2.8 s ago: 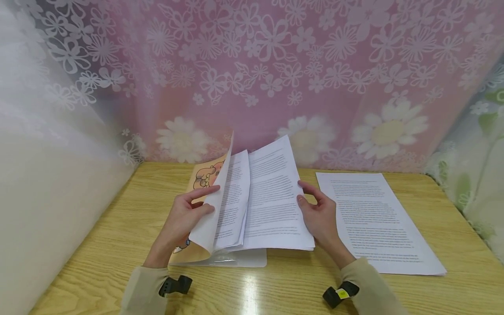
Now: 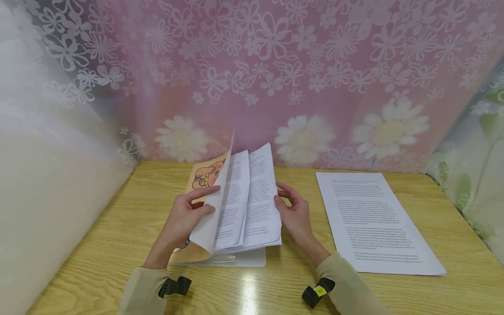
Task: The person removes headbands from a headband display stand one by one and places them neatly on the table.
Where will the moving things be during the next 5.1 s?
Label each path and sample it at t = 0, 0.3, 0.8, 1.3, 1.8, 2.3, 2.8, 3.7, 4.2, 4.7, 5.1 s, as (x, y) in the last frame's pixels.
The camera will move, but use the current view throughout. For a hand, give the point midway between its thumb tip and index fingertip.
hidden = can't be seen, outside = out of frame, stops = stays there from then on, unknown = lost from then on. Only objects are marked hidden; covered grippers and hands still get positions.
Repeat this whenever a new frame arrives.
stack of printed white papers: (257, 199) (256, 199) (256, 199) (254, 200) (253, 200) (251, 201) (249, 202) (246, 203) (249, 204) stops
right hand: (281, 190) (278, 192) (276, 194) (269, 193) (264, 194) (260, 194) (257, 194) (253, 194) (256, 197) (254, 198) (258, 202)

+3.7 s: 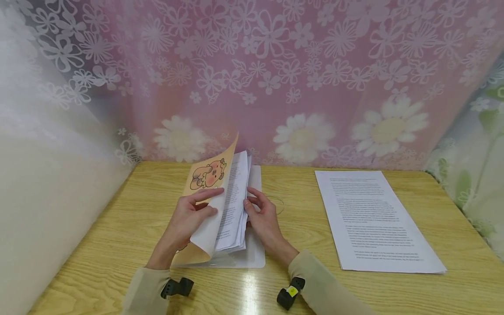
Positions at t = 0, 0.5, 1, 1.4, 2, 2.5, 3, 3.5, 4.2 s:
left hand: (225, 199) (222, 199) (224, 200) (219, 198) (213, 194) stops
right hand: (251, 194) (255, 197) (252, 198) (256, 202) (270, 208) (302, 206) (332, 203) (365, 208) (400, 222)

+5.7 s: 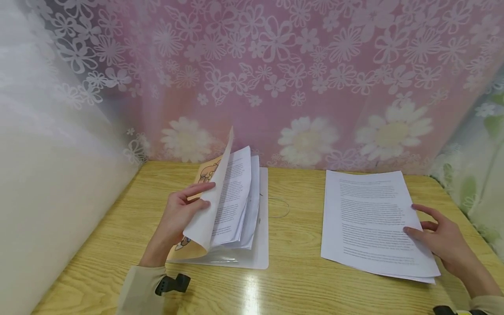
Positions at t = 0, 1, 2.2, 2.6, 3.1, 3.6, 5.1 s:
orange cartoon capybara folder: (209, 208) (211, 209) (217, 208) stops
stack of printed white papers: (373, 221) (362, 212) (319, 209) (312, 204) (310, 205) (310, 208) (293, 203)
left hand: (217, 193) (218, 194) (226, 193) (227, 192) stops
right hand: (409, 214) (402, 210) (356, 206) (349, 201) (345, 201) (345, 202) (324, 197)

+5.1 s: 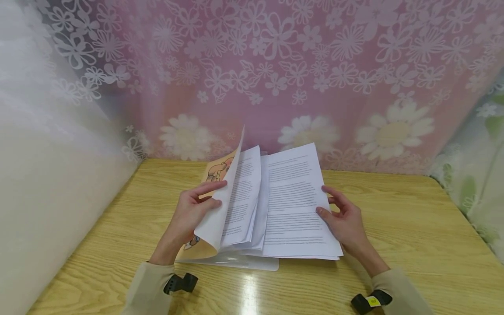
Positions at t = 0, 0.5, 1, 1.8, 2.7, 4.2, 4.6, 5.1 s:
stack of printed white papers: (293, 204) (287, 203) (284, 206) (281, 205) (278, 205) (273, 206) (271, 207) (270, 211)
right hand: (324, 197) (318, 197) (313, 198) (301, 198) (290, 198) (278, 196) stops

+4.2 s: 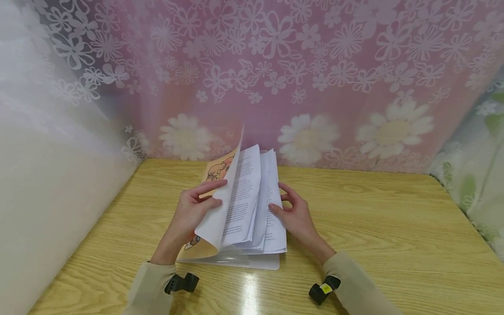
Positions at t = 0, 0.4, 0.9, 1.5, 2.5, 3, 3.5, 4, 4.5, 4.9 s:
orange cartoon capybara folder: (219, 207) (219, 207) (219, 207) (218, 207) (225, 208) (228, 210) (230, 211) stops
stack of printed white papers: (273, 204) (271, 204) (271, 208) (269, 210) (271, 214) (271, 214) hidden hidden hidden hidden
left hand: (229, 189) (228, 190) (229, 189) (229, 189) (243, 198) (257, 205) (267, 211) (277, 219) (265, 218) (255, 221)
right hand: (278, 193) (276, 193) (278, 193) (275, 197) (276, 207) (289, 207) (309, 201) (306, 204) (304, 204) (292, 202)

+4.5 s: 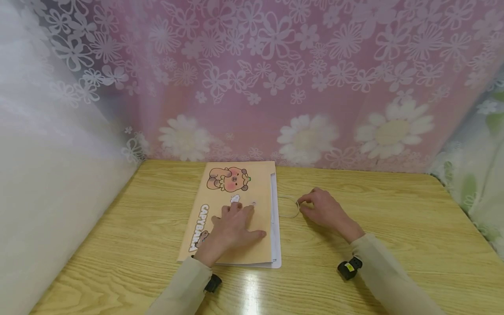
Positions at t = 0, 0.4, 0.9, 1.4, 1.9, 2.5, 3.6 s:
left hand: (264, 219) (254, 222) (250, 224) stops
right hand: (304, 205) (292, 203) (275, 202) (266, 202) (262, 204) stops

